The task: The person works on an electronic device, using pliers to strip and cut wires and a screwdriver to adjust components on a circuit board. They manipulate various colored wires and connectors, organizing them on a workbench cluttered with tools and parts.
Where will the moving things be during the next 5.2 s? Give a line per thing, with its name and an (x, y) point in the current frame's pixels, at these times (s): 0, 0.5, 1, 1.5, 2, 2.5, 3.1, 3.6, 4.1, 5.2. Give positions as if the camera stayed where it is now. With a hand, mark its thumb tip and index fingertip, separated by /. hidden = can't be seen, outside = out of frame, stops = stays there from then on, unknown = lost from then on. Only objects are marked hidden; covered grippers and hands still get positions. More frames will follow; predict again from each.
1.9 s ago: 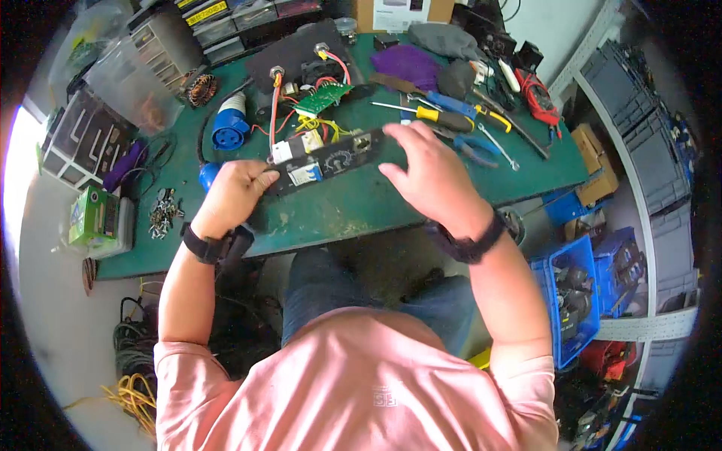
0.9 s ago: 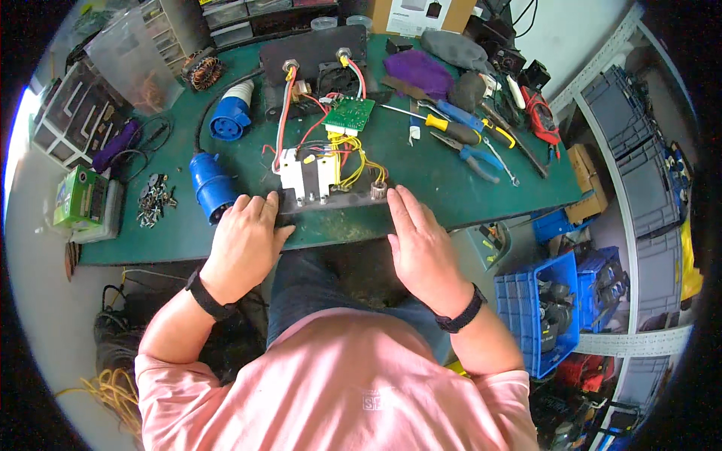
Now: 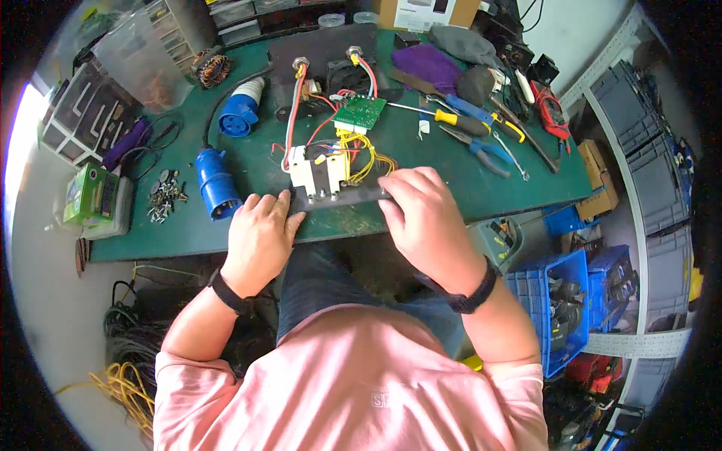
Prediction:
black panel with white breaker and connectors: (336, 192) (334, 187) (339, 183) (334, 177) (332, 176) (347, 174) (347, 176) (345, 188) (345, 185) (344, 178)
left hand: (296, 216)/(286, 193) (303, 217)/(287, 196) (303, 215)/(288, 201) (297, 215)/(281, 203) (271, 175)/(279, 151) (309, 176)/(319, 140) (319, 173)/(325, 140) (328, 183)/(336, 128) (323, 167)/(338, 121) (335, 185)/(338, 130)
right hand: (386, 206)/(386, 185) (350, 170)/(362, 171) (357, 168)/(369, 165) (346, 153)/(359, 151) (359, 148)/(368, 145) (373, 128)/(372, 131) (369, 171)/(371, 172) (358, 177)/(364, 177) (351, 173)/(365, 179) (347, 174)/(365, 181)

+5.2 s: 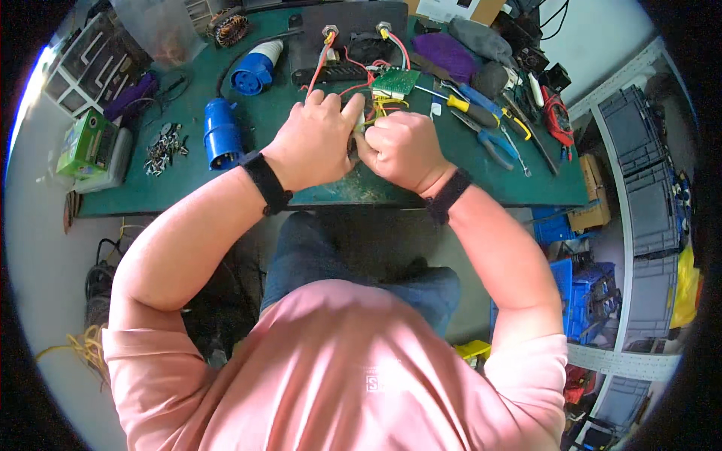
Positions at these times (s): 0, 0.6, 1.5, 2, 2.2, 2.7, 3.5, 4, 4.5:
black panel with white breaker and connectors: (354, 147) (374, 157) (368, 155) (364, 153) (363, 154) (363, 159) (366, 163) (368, 156) (353, 145)
green circuit board: (395, 82) (395, 82) (395, 82) (395, 82) (395, 82) (395, 82) (392, 79) (391, 55) (377, 39)
left hand: (345, 151)/(356, 97) (348, 166)/(358, 105) (342, 173)/(357, 93) (336, 170)/(352, 91) (340, 166)/(350, 95) (333, 172)/(348, 102) (334, 184)/(352, 110) (340, 179)/(352, 101) (374, 47)/(358, 29)
right hand: (360, 141)/(377, 150) (411, 115)/(412, 114) (406, 139)/(402, 136) (397, 137)/(396, 139) (391, 136)/(389, 136) (394, 132)/(382, 118) (408, 108)/(415, 82) (408, 54)/(402, 48) (392, 42)/(385, 33)

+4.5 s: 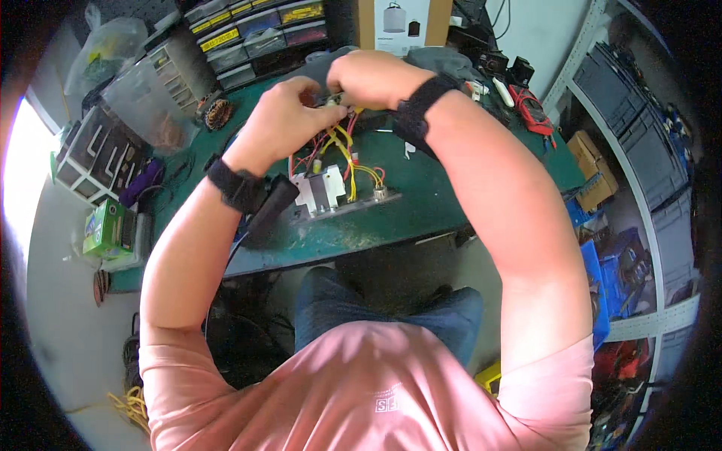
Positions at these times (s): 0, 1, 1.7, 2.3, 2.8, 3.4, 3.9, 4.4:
green circuit board: (335, 104) (324, 112) (330, 117) (344, 107) (317, 118) (326, 123) (322, 122) (323, 110)
left hand: (332, 114)/(316, 99) (303, 126)/(313, 130) (323, 108)/(320, 120) (337, 125)/(335, 131) (326, 130)/(312, 131) (329, 136)/(320, 134) (322, 135)/(322, 134) (321, 122)/(329, 130)
right hand: (349, 101)/(342, 94) (343, 104)/(333, 76) (358, 107)/(353, 101) (368, 112)/(361, 103) (513, 166)/(507, 153) (462, 144)/(461, 138) (477, 188)/(468, 161) (488, 160)/(471, 169)

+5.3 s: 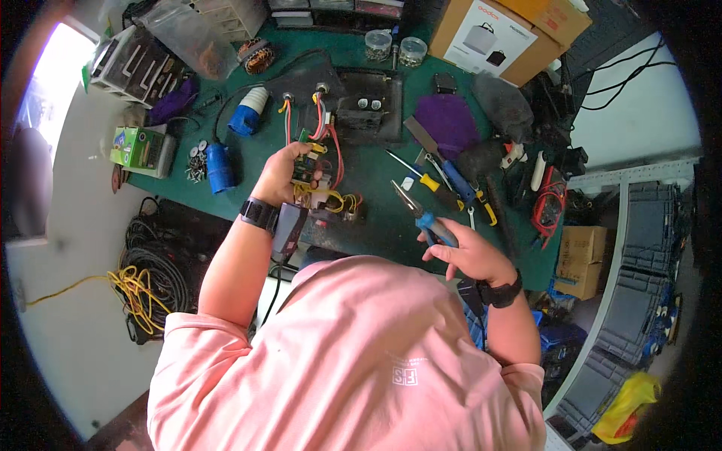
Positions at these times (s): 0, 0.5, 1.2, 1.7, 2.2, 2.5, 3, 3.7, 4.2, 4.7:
green circuit board: (307, 165) (311, 148) (320, 160) (325, 158) (325, 155) (327, 155) (330, 164) (325, 168) (337, 167) (333, 164)
blue-handled needle-nose pliers: (426, 221) (415, 179) (387, 198) (391, 192) (376, 142) (373, 135) (365, 147) (364, 147) (359, 165) (363, 159)
left hand: (307, 145)/(316, 151) (314, 151)/(321, 152) (328, 174)/(315, 148) (332, 172)/(321, 152) (330, 172)/(317, 152) (328, 177)/(318, 147) (332, 182)/(328, 151) (326, 185)/(327, 152) (331, 184)/(330, 152) (330, 180)/(328, 150)
right hand: (431, 250)/(422, 229) (423, 209)/(419, 177) (393, 224)/(392, 195) (407, 212)/(402, 177) (404, 144)/(398, 123) (394, 135)/(393, 122) (389, 140)/(371, 127) (384, 138)/(372, 134) (375, 164)/(360, 144) (379, 147)/(371, 136)

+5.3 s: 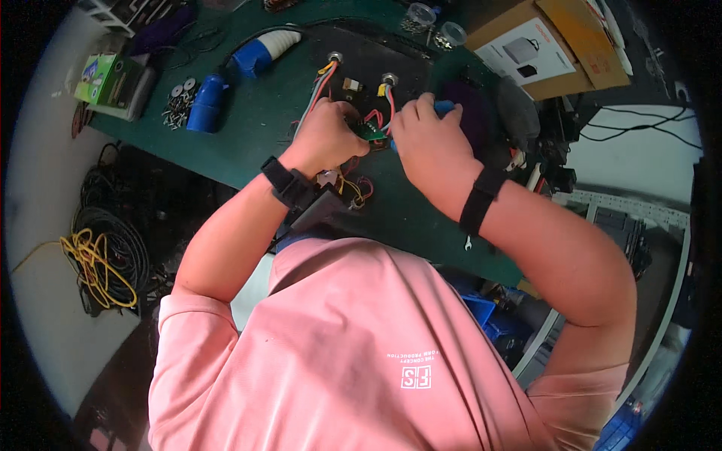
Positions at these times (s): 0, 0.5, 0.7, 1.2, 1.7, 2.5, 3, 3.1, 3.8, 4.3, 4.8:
green circuit board: (370, 132) (374, 133) (368, 135) (369, 127) (368, 127) (357, 130) (349, 128) (354, 127) (366, 137) stops
blue-handled needle-nose pliers: (395, 142) (402, 138) (392, 139) (389, 139) (390, 139) (392, 135) (435, 126) (432, 155) (384, 166) (376, 165) (377, 156)
left hand: (356, 147)/(350, 124) (364, 144)/(356, 114) (359, 148)/(351, 124) (359, 146)/(348, 125) (359, 144)/(348, 131) (352, 145)/(349, 122) (352, 145)/(352, 122) (358, 143)/(357, 124) (374, 157)/(358, 128) (365, 157)/(357, 121) (367, 156)/(362, 121)
right hand: (410, 144)/(405, 115) (416, 139)/(415, 127) (406, 137)/(401, 117) (404, 138)/(400, 115) (410, 136)/(411, 127) (411, 130)/(412, 116) (448, 141)/(447, 128) (437, 174)/(436, 160) (375, 181)/(381, 178) (363, 180)/(368, 176) (368, 169)/(372, 163)

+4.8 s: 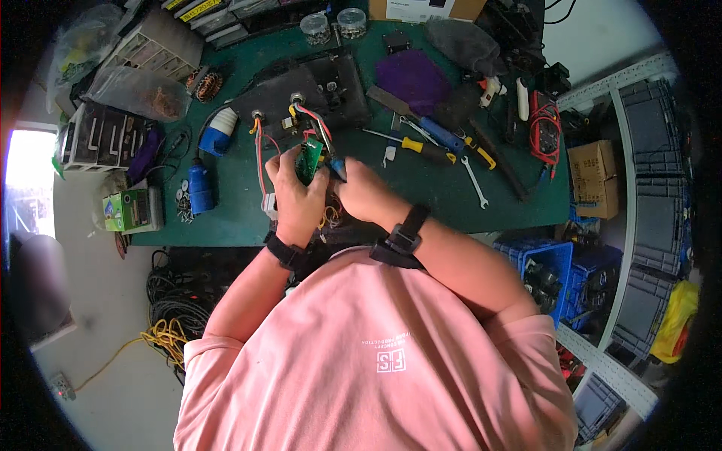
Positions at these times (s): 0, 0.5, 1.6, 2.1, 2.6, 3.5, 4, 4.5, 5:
green circuit board: (309, 160) (307, 159) (310, 163) (296, 165) (299, 164) (304, 160) (297, 166) (295, 162) (278, 169)
blue-handled needle-nose pliers: (337, 167) (337, 166) (342, 168) (350, 182) (347, 180) (335, 166) (328, 160) (324, 163) (333, 173)
left hand: (319, 174)/(299, 149) (320, 171)/(299, 149) (302, 147)/(312, 152) (284, 150)/(303, 160) (288, 147)/(307, 158) (312, 169)/(292, 155) (298, 163)/(294, 156) (302, 166)/(288, 153) (259, 156)/(284, 158)
right hand: (332, 183)/(339, 174) (325, 188)/(325, 187) (340, 181)/(349, 175) (353, 205)/(356, 195) (350, 200)/(350, 191) (339, 188)/(339, 179) (337, 181)/(324, 163) (314, 179)/(314, 168) (327, 186)/(331, 180)

